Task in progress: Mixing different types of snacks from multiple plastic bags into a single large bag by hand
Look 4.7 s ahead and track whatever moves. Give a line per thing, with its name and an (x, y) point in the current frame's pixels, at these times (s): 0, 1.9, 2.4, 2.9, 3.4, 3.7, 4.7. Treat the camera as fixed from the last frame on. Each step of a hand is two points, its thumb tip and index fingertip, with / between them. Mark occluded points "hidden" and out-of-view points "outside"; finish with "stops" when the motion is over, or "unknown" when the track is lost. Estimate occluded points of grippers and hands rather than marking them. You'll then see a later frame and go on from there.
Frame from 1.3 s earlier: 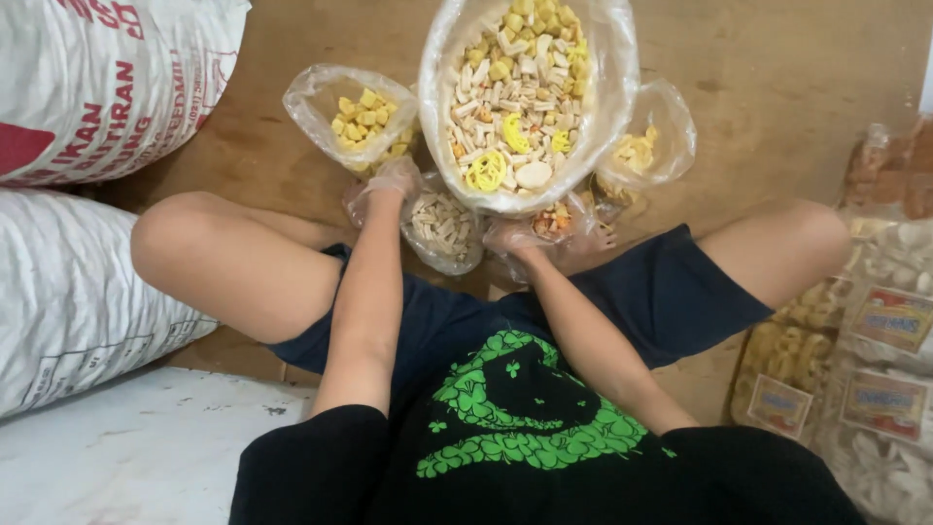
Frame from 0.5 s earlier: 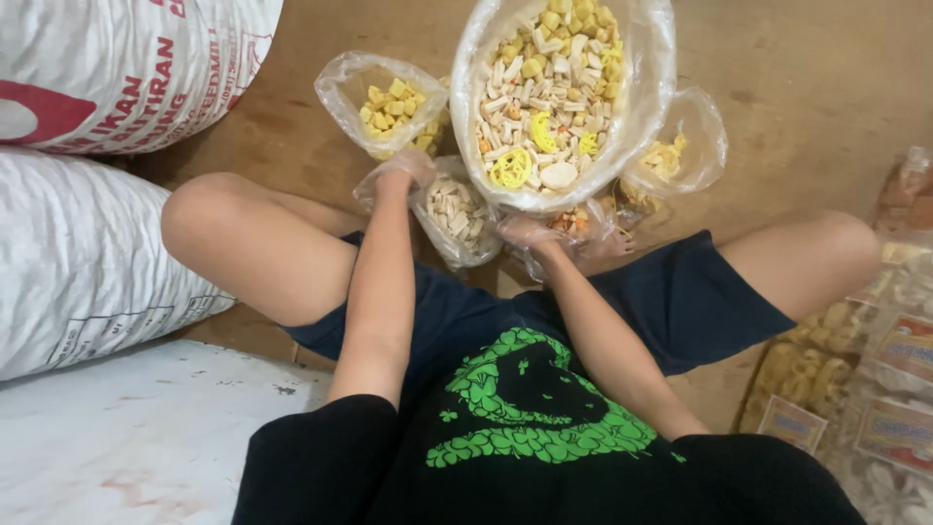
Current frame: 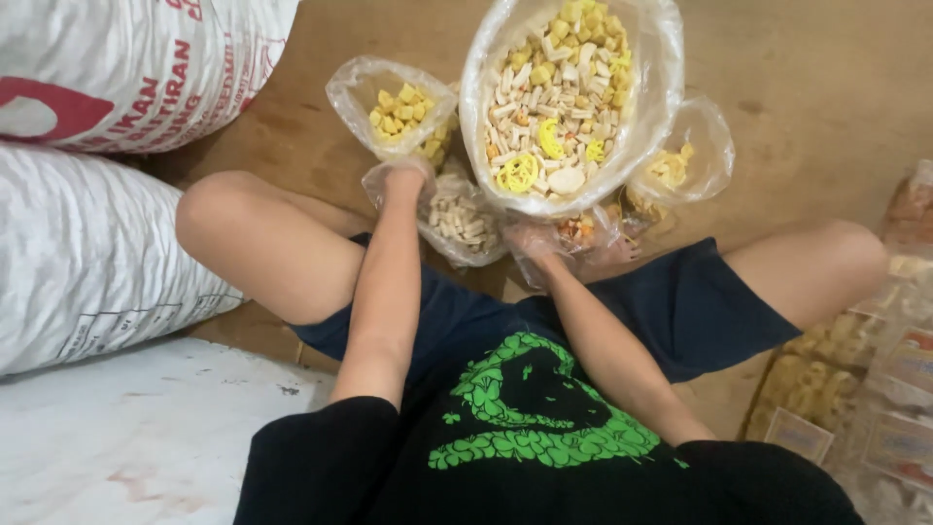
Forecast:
small clear bag of beige stick snacks: (461, 217) (496, 205) stops
small clear bag of red-orange snacks: (577, 233) (579, 243) (581, 237) (598, 230) (591, 224) (589, 228) (588, 236)
left hand: (435, 171)/(419, 166) (567, 222)/(543, 215) (564, 239)/(550, 238) (588, 247)/(574, 219) (592, 197)/(561, 203) (592, 195)/(559, 203) (563, 230)/(543, 222)
right hand: (507, 224)/(512, 224) (620, 226)/(616, 224) (638, 215)/(645, 216) (652, 195)/(656, 205) (628, 196)/(638, 198) (594, 230)/(571, 184) (620, 164)/(621, 160)

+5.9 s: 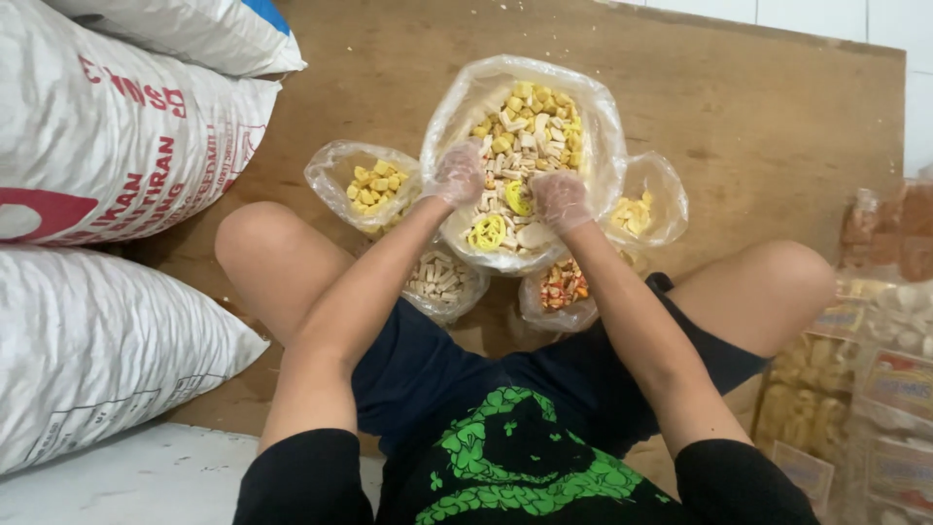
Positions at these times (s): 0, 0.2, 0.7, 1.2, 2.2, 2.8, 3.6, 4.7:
left hand: (469, 178)/(476, 146) (484, 172)/(486, 174) (489, 157)/(491, 161) (484, 146)/(485, 154) (514, 156)/(517, 153) (557, 199)/(566, 194) (586, 245)/(586, 238) (555, 187)/(553, 185)
right hand: (538, 194)/(546, 196) (539, 196)/(542, 196) (535, 203)/(543, 203) (529, 194)/(537, 206) (542, 177)/(540, 172) (569, 202)/(570, 195) (590, 238)/(598, 236) (572, 217)/(577, 208)

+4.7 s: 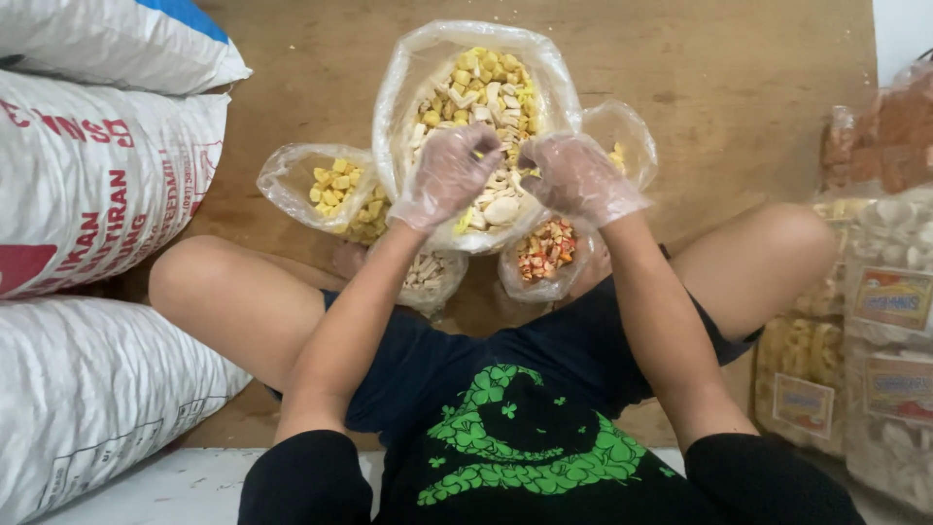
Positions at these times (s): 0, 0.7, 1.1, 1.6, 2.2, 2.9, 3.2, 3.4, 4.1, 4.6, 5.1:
left hand: (505, 156)/(503, 154) (429, 150)/(445, 144) (442, 172)/(447, 174) (448, 165)/(453, 166) (464, 183)/(453, 183) (452, 156)/(448, 164) (474, 161)/(477, 161) (485, 165)/(486, 155) (515, 175)/(514, 165) (559, 221)/(562, 217) (535, 179)/(541, 176)
right hand: (528, 183)/(533, 174) (482, 186)/(480, 187) (471, 196)/(470, 196) (484, 194)/(485, 194) (493, 187)/(493, 190) (513, 159)/(507, 159) (514, 157)/(507, 157) (510, 155)/(502, 153) (524, 171)/(523, 166) (568, 217)/(573, 209) (561, 193)/(567, 185)

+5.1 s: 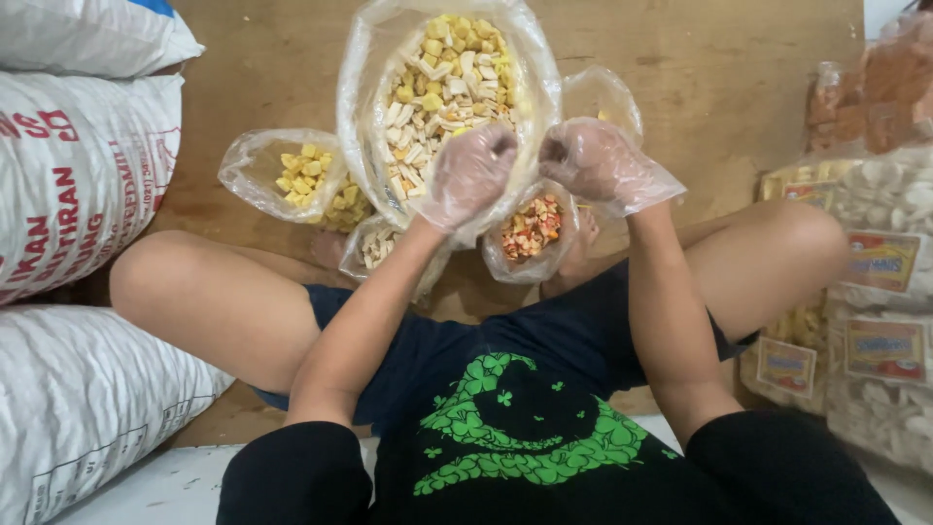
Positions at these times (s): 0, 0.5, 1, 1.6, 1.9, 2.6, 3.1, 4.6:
left hand: (517, 156)/(523, 153) (421, 107)/(428, 102) (433, 129)/(439, 123) (440, 127)/(446, 121) (448, 125)/(450, 121) (447, 139)/(451, 139) (468, 121)/(471, 115) (558, 208)/(564, 195)
right hand: (544, 171)/(550, 162) (473, 123)/(465, 115) (453, 115)/(447, 110) (461, 109)/(464, 108) (462, 113)/(467, 115) (471, 117)/(473, 113) (485, 114)/(481, 109) (561, 179)/(575, 187)

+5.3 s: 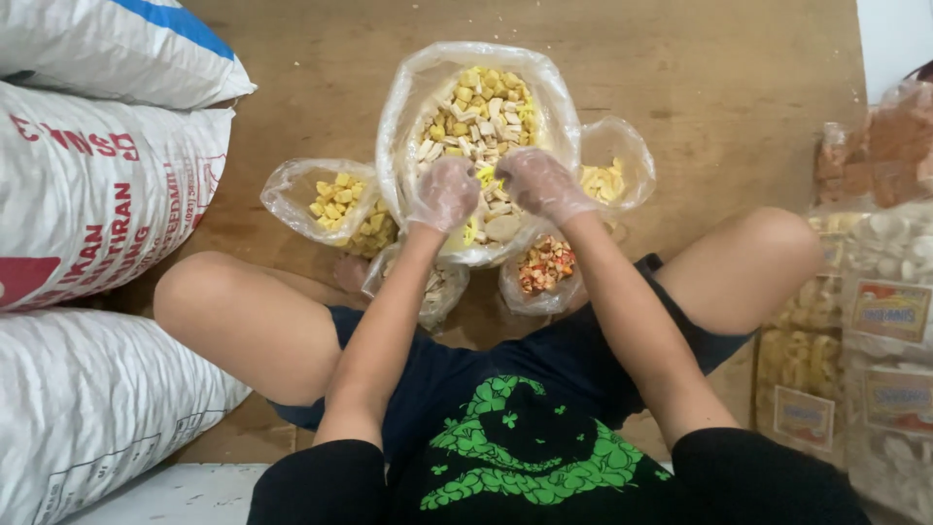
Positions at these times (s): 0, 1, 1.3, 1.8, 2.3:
left hand: (476, 190)/(476, 191) (482, 210)/(483, 205) (478, 193)/(481, 192) (417, 216)/(420, 225) (385, 241)/(386, 250)
right hand: (507, 189)/(504, 189) (488, 195)/(488, 190) (482, 184)/(486, 181) (449, 215)/(450, 213) (401, 264)/(403, 253)

